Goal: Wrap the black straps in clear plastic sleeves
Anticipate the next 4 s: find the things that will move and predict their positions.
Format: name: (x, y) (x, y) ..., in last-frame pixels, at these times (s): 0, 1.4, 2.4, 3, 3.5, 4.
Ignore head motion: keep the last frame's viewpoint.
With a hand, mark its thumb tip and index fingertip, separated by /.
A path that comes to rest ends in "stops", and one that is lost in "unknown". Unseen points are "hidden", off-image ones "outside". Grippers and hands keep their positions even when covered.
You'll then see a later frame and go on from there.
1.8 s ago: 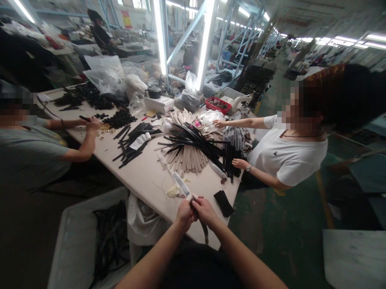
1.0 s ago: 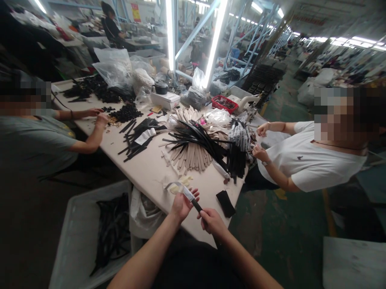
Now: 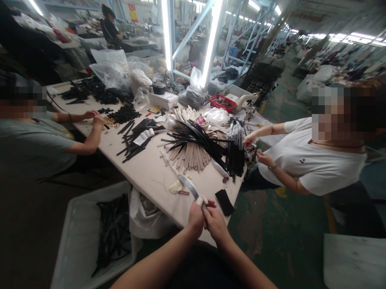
black strap: (198, 199) (189, 177) (199, 168) (182, 190) (143, 201) (93, 225)
small white cloth: (200, 201) (177, 166) (197, 181) (180, 185) (142, 190) (111, 208)
left hand: (202, 197)/(205, 202) (175, 157)/(186, 157) (202, 178)/(202, 182) (180, 182)/(181, 182) (144, 193)/(146, 189) (116, 207)/(114, 203)
right hand: (203, 209)/(203, 220) (193, 194)/(191, 199) (198, 141)/(195, 145) (185, 204)/(182, 209) (158, 239)/(157, 229) (186, 209)/(184, 208)

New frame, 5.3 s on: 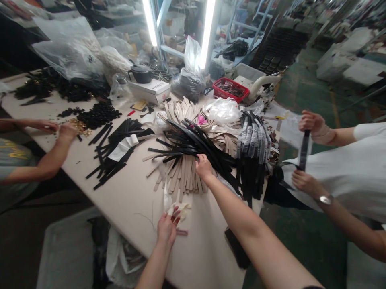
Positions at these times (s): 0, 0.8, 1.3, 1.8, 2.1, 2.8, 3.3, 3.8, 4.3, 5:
black strap: (194, 156) (187, 257) outside outside outside outside outside outside outside outside
small white cloth: (172, 211) (167, 222) outside outside outside outside outside outside outside outside
left hand: (174, 212)/(173, 207) (172, 219)/(174, 215) outside outside outside outside outside outside outside outside
right hand: (198, 163)/(197, 158) (204, 279)/outside (187, 259)/(190, 252) outside outside outside outside outside outside outside

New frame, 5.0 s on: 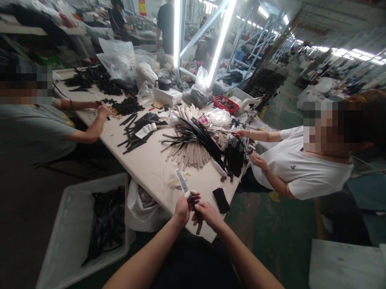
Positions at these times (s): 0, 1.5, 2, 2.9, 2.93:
black strap: (195, 205) (194, 202) (192, 201) (193, 197) (193, 198)
small white cloth: (188, 194) hidden (187, 192) (195, 202) (195, 204)

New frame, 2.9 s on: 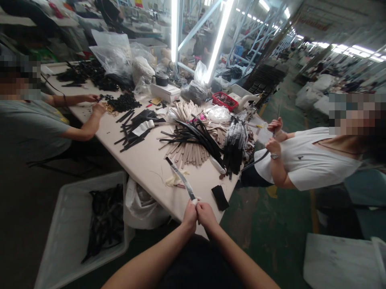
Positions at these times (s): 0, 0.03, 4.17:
black strap: (192, 196) (192, 197) (88, 205)
left hand: (195, 199)/(197, 199) (195, 200)/(197, 200) (93, 207)/(88, 205)
right hand: (194, 205)/(194, 216) (195, 205)/(195, 216) (193, 198)/(193, 196)

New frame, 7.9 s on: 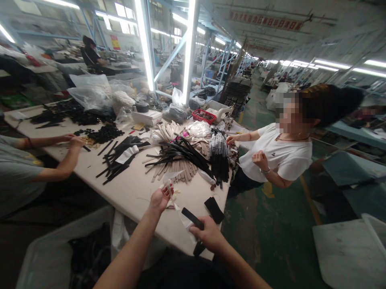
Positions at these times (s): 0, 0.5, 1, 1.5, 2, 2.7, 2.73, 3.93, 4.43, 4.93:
black strap: (199, 246) (197, 244) (194, 239) (193, 231) (192, 228) (193, 226) (193, 226) (178, 207) (182, 209) (182, 208)
small white cloth: (188, 224) (196, 225) (185, 208) (180, 204) (173, 195) (173, 192) (172, 192) (166, 196) (175, 204) (175, 207)
left hand: (167, 188)/(168, 184) (146, 183)/(151, 179) (185, 204)/(188, 203) (179, 198)/(181, 196) (175, 194)/(176, 191) (176, 191)/(177, 189) (176, 191)/(177, 188) (174, 193)/(177, 194) (180, 200)/(181, 202) unknown
right hand: (192, 230)/(192, 232) (196, 224)/(197, 224) (190, 215)/(191, 219) (187, 208)/(189, 212) (191, 205)/(187, 214) (189, 204)/(185, 215) (189, 204)/(185, 215) (177, 206)/(177, 216) (179, 210)/(180, 220) (181, 210)/(181, 220)

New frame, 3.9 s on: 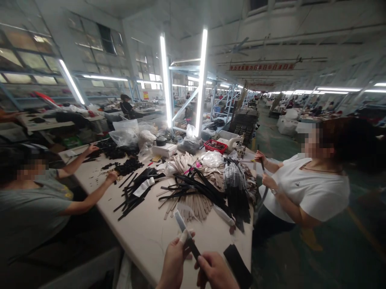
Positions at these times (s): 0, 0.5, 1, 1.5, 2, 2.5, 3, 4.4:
black strap: (197, 254) (201, 258) (201, 256) (203, 270) (200, 254) (202, 262) (201, 253) (194, 229)
small white cloth: (184, 238) (193, 250) (193, 254) (193, 257) (202, 259) (208, 274) (208, 268) (192, 238)
left hand: (193, 235)/(195, 237) (199, 245)/(200, 248) unknown
right hand: (195, 252)/(196, 267) (198, 258)/(198, 273) (199, 259)/(200, 274) (206, 278)/outside (206, 268)/(207, 286) (208, 274)/outside (210, 274)/outside (193, 209)/(192, 215)

